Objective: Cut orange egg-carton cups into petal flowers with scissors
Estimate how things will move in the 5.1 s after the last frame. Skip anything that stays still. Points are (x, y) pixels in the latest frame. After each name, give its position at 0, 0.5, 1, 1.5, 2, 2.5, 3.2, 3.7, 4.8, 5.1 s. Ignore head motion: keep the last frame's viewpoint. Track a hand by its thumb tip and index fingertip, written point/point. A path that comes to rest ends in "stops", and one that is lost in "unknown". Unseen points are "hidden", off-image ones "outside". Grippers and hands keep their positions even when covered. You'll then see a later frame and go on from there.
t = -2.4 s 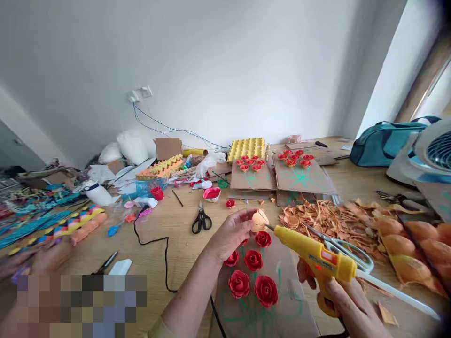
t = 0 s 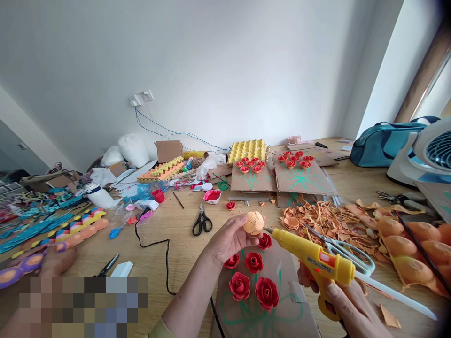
yellow hot glue gun: (317, 263) (317, 264) (316, 263) (319, 263) (318, 263) (318, 260) (339, 247) (339, 248) (335, 252) (337, 247)
red egg-carton rose with orange base: (254, 223) (255, 223) (255, 221) (258, 222) (258, 223) (257, 225) (275, 247) (285, 262) (271, 254) (271, 254)
left hand: (247, 217)/(260, 219) (248, 216)/(261, 217) (249, 218)/(257, 215) (255, 222)/(258, 216) (256, 224)/(258, 216) (256, 226)/(259, 217) (280, 261)/(285, 242) (282, 275)/(293, 265) (261, 280)/(267, 262) outside
right hand: (320, 281)/(309, 286) (320, 284)/(307, 287) (320, 282)/(307, 282) (323, 285)/(309, 285) (322, 285)/(308, 280) (321, 281)/(309, 283) (354, 260)/(328, 261) (354, 262)/(324, 259) (348, 262)/(314, 253) (356, 258)/(319, 254)

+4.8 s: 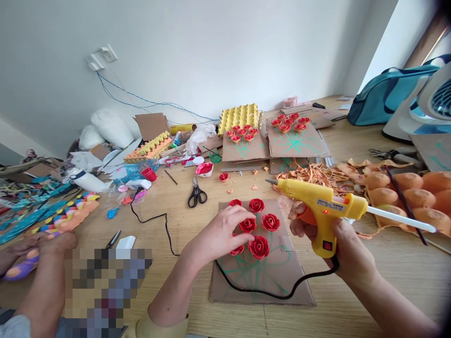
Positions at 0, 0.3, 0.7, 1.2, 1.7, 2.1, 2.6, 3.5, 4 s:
yellow hot glue gun: (323, 207) (325, 203) (321, 204) (302, 213) (302, 209) (302, 210) (304, 212) (300, 213) (284, 232)
red egg-carton rose with orange base: (223, 223) (223, 223) (223, 223) (223, 223) (223, 223) (223, 223) (223, 223) (211, 208) (216, 217)
left hand: (252, 239)/(257, 223) outside/(240, 303) (243, 297)/(251, 301) (242, 247)/(240, 230) (242, 265)/(236, 241) (244, 252)/(239, 231) (244, 246)/(241, 227) (217, 211)/(218, 200) (213, 212)/(225, 205)
right hand: (334, 216)/(302, 211) (342, 211)/(306, 211) (339, 210)/(306, 210) (321, 218)/(290, 226) (317, 216)/(289, 222) (315, 217)/(290, 223) (318, 218)/(292, 222) (312, 221)/(286, 225) (287, 242)/(277, 252)

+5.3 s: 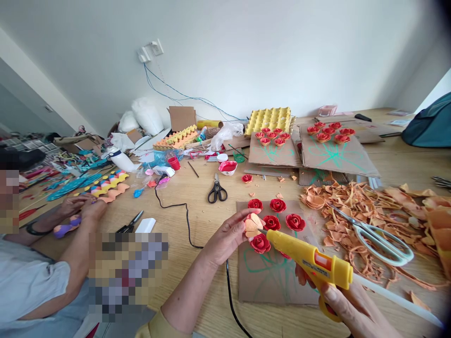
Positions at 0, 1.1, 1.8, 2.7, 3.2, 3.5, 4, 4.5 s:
yellow hot glue gun: (314, 262) (313, 262) (314, 261) (338, 251) (337, 252) (337, 252) (340, 251) (342, 250)
red egg-carton rose with orange base: (253, 225) (251, 226) (253, 226) (243, 216) (247, 221) stops
left hand: (246, 224)/(259, 212) (244, 222)/(257, 212) (245, 223)/(258, 214) (247, 223)/(249, 207) (250, 227)/(257, 214) (253, 229)/(257, 215) (249, 224)/(251, 211) (251, 229)/(253, 216)
right hand: (321, 285)/(299, 280) (319, 287)/(300, 281) (320, 284)/(302, 280) (342, 268)/(316, 270) (344, 269)/(314, 270) (342, 269)/(312, 264) (347, 268)/(328, 279) unknown

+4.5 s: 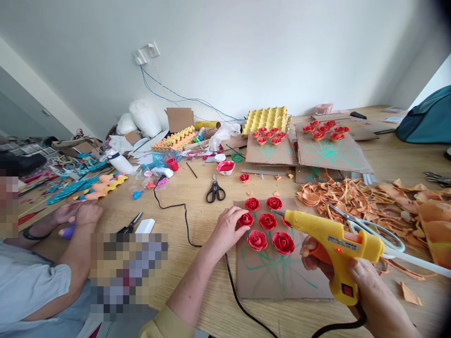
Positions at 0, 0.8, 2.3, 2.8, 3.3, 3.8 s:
yellow hot glue gun: (334, 243) (337, 241) (331, 244) (309, 255) stops
red egg-carton rose with orange base: (257, 240) (257, 240) (248, 221) (247, 223) (249, 226) (249, 227)

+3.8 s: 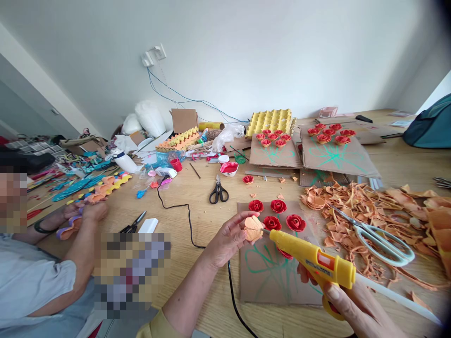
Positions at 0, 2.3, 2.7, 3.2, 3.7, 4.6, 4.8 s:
yellow hot glue gun: (316, 261) hidden (319, 264) (342, 252) (343, 254) (347, 248) (358, 244)
red egg-carton rose with orange base: (254, 229) (253, 233) (250, 226) (262, 241) stops
left hand: (248, 234)/(257, 215) (246, 234)/(261, 221) (245, 230)/(254, 213) (268, 256)/(271, 232) (269, 262)/(269, 237) (260, 241)/(260, 227) (255, 233)/(257, 225)

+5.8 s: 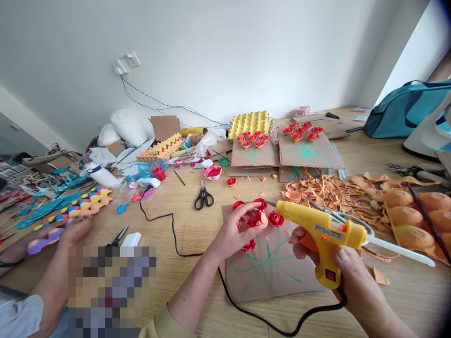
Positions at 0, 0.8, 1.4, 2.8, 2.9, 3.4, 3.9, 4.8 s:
yellow hot glue gun: (324, 232) (303, 243) (303, 243) (300, 247) stops
large red egg-carton rose with orange base: (257, 221) (245, 217) (244, 217) (239, 216) (239, 216) (241, 216) (244, 218) (240, 215)
left hand: (263, 229)/(262, 206) (238, 220)/(246, 206) (238, 222)/(247, 207) (228, 212)/(247, 208) (228, 212)/(246, 208) (231, 215)/(243, 208) (235, 219)/(245, 209) (231, 214)/(241, 207)
right hand: (333, 245)/(296, 244) (309, 262)/(290, 257) (304, 262)/(284, 257) (304, 269)/(285, 268) (303, 269)/(285, 265) (302, 269)/(286, 265) stops

